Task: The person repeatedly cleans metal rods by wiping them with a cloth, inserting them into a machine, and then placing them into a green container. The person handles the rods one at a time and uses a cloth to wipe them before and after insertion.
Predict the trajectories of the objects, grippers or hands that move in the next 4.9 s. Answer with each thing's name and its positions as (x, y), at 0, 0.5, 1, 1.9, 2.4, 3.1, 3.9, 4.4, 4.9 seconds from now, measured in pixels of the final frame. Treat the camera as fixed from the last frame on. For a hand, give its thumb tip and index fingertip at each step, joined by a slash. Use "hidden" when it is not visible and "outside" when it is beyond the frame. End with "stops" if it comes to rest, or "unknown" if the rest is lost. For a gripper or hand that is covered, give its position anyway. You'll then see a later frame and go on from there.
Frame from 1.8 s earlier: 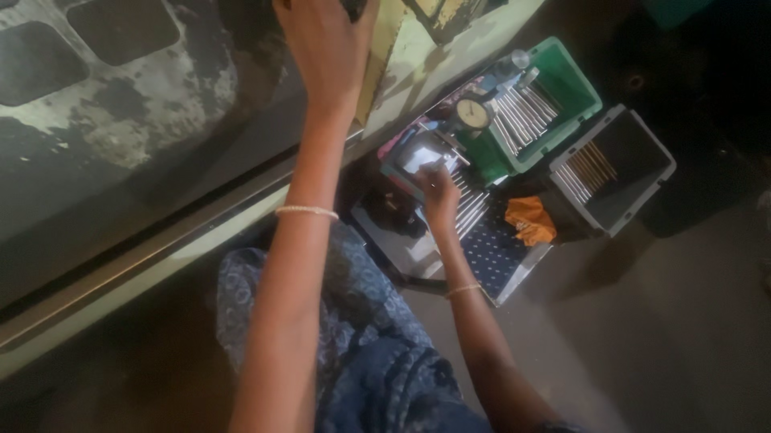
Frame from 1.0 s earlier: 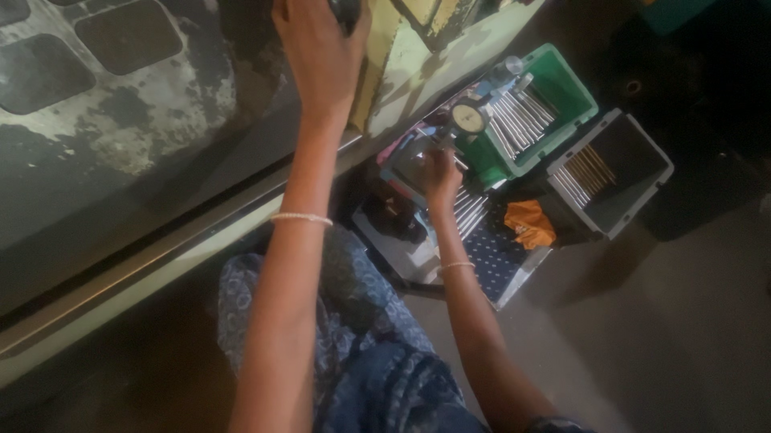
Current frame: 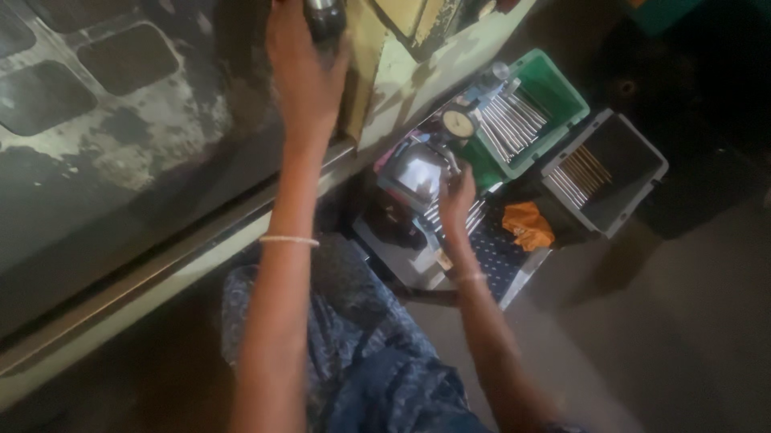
shiny steel rod: (451, 171) (435, 164) (327, 289) (359, 290) (363, 299) (372, 292) (398, 280) (396, 265) (395, 266)
flat metal snap gauge: hidden hidden (328, 264) (344, 310) (353, 310) (357, 310) (318, 291) (340, 293) (369, 297)
left hand: (348, 35)/outside (321, 223)/(321, 215) (308, 241)/(327, 232) (322, 293)/(340, 295) (336, 295)/(348, 286) (348, 291)/(362, 294) (291, 284)/(311, 273) (308, 288)/(320, 273) (377, 307)/(356, 282)
right hand: (442, 169)/(454, 156) (440, 159)/(441, 141) (343, 283)/(341, 270) (373, 301)/(370, 286) (381, 312)/(379, 297) (385, 308)/(381, 317) (379, 290)/(381, 303) (369, 292)/(371, 298) (383, 285)/(377, 279)

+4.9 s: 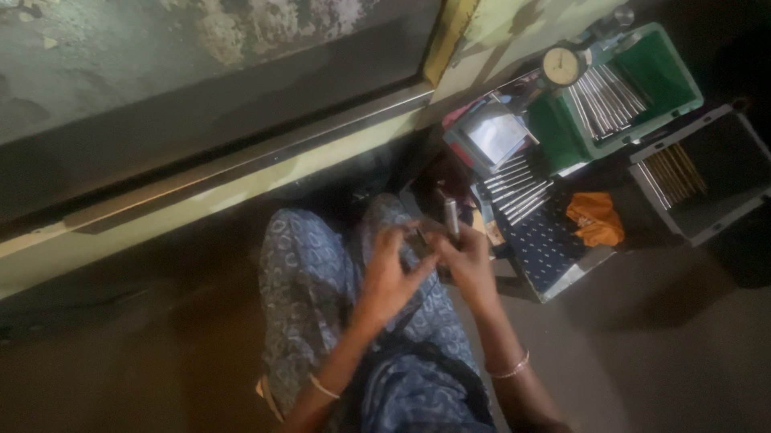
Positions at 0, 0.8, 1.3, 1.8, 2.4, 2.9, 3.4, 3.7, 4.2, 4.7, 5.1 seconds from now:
shiny steel rod: (452, 221) (403, 252) (411, 237) (411, 259) (420, 266) (420, 282) (419, 232) (393, 241) (460, 185) (525, 101) (525, 110)
flat metal snap gauge: (418, 244) (401, 273) (401, 249) (403, 269) (405, 278) (409, 275) (397, 269) (390, 261) (452, 194) hidden hidden
left hand: (426, 255)/(410, 225) (415, 279)/(409, 263) (386, 243)/(397, 240) (393, 253)/(407, 248) (407, 251)/(416, 250) (410, 254)/(415, 261) (388, 244)/(401, 251) (377, 230)/(397, 227) (408, 207)/(415, 191) (392, 216)/(398, 214) (403, 217)/(409, 216)
right hand: (435, 237)/(429, 231) (409, 262)/(417, 265) (430, 245)/(431, 240) (432, 267)/(419, 280) (417, 285)/(421, 275) (412, 297)/(409, 287) (419, 250)/(419, 251) (402, 254)/(407, 237) (469, 205)/(471, 198) (536, 113)/(535, 100) (530, 125)/(538, 105)

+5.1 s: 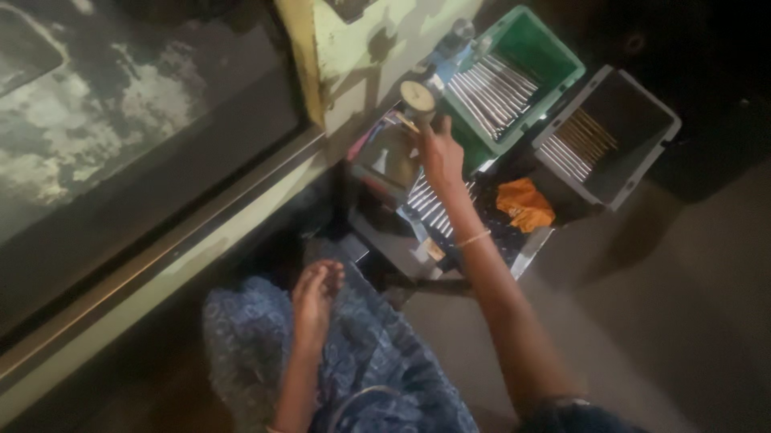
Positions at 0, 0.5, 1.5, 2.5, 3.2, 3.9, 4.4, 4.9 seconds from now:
shiny steel rod: (412, 126) (511, 86) hidden hidden hidden hidden hidden hidden
left hand: (321, 269)/(328, 266) (338, 263)/(345, 258) (482, 156)/(485, 153) (483, 127)/(477, 120) (479, 128)/(475, 126) stops
right hand: (421, 139)/(423, 119) (492, 85)/(504, 71) (475, 101)/(488, 82) (472, 109)/(485, 68) (469, 112)/(487, 63) (518, 61)/(515, 36) (503, 84)/(502, 51) (515, 58)/(512, 31)

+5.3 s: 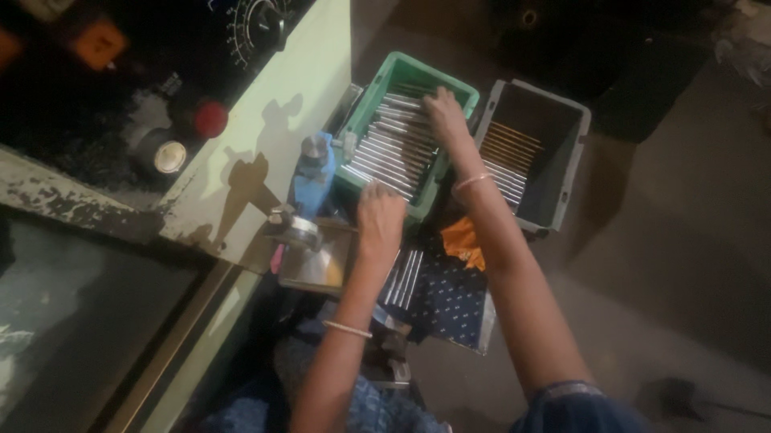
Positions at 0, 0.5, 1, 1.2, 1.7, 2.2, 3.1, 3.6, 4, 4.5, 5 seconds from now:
shiny steel rod: (413, 280) (413, 280) (413, 280) (413, 280) (413, 280) (413, 280) (413, 280) (419, 291) (408, 346) outside outside
left hand: (389, 200)/(388, 201) (390, 199)/(388, 202) (391, 202)/(390, 206) (390, 204)/(389, 205) (392, 201)/(391, 204) (389, 202)/(386, 200) (410, 323)/(407, 298) (421, 342)/(398, 313) (417, 383)/(406, 351) outside outside
right hand: (428, 106)/(422, 102) (415, 92)/(453, 77) (431, 79)/(435, 91) (449, 83)/(424, 93) (443, 89)/(436, 99) (457, 132)/(453, 121) (403, 270)/(419, 269) (420, 277)/(411, 289) (398, 366)/(404, 314) (386, 406)/(374, 431) (342, 412)/outside

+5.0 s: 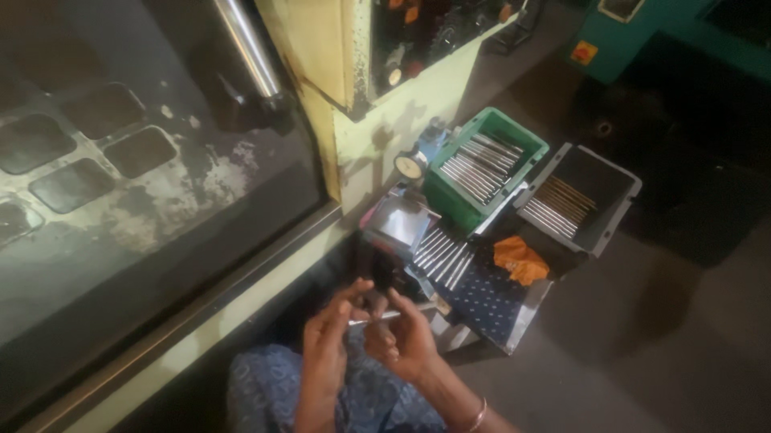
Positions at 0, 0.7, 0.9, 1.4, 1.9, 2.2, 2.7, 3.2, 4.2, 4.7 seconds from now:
shiny steel rod: (388, 315) (352, 306) (331, 285) (170, 166) (147, 158) stops
left hand: (343, 306)/(366, 314) (294, 300)/(315, 286) (230, 279)/(232, 261) (81, 162)/(19, 124) (102, 162)/(40, 126) (101, 162)/(40, 126) (97, 164)/(47, 129) (92, 162)/(47, 131) (97, 164)/(50, 132) (100, 165)/(49, 131)
right hand: (400, 291)/(384, 315) (360, 281)/(337, 302) (337, 265)/(304, 273) (147, 158)/(134, 129) (138, 158)/(105, 133) (138, 156)/(103, 133) (137, 155)/(102, 132) (137, 155)/(102, 132) (134, 156)/(102, 134) (131, 158)/(101, 134)

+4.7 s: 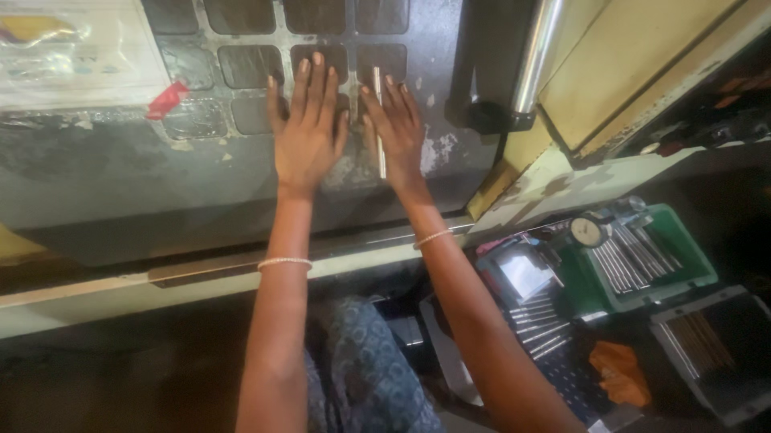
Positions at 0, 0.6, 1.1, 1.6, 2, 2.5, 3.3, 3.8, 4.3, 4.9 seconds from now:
shiny steel rod: (379, 123) (382, 126) (384, 130) (384, 129) (384, 130) (374, 138) stops
left hand: (344, 109)/(330, 67) (344, 110)/(335, 71) (343, 123)/(347, 94) (342, 129)/(346, 95) (345, 131)/(350, 96) (345, 127)/(337, 94) (349, 130)/(348, 88) (349, 122)/(347, 85) (347, 126)/(344, 100) (346, 129)/(349, 102)
right hand: (367, 114)/(365, 87) (369, 118)/(385, 92) (370, 122)/(388, 101) (371, 122)/(385, 100) (373, 119)/(383, 98) (366, 131)/(375, 108) stops

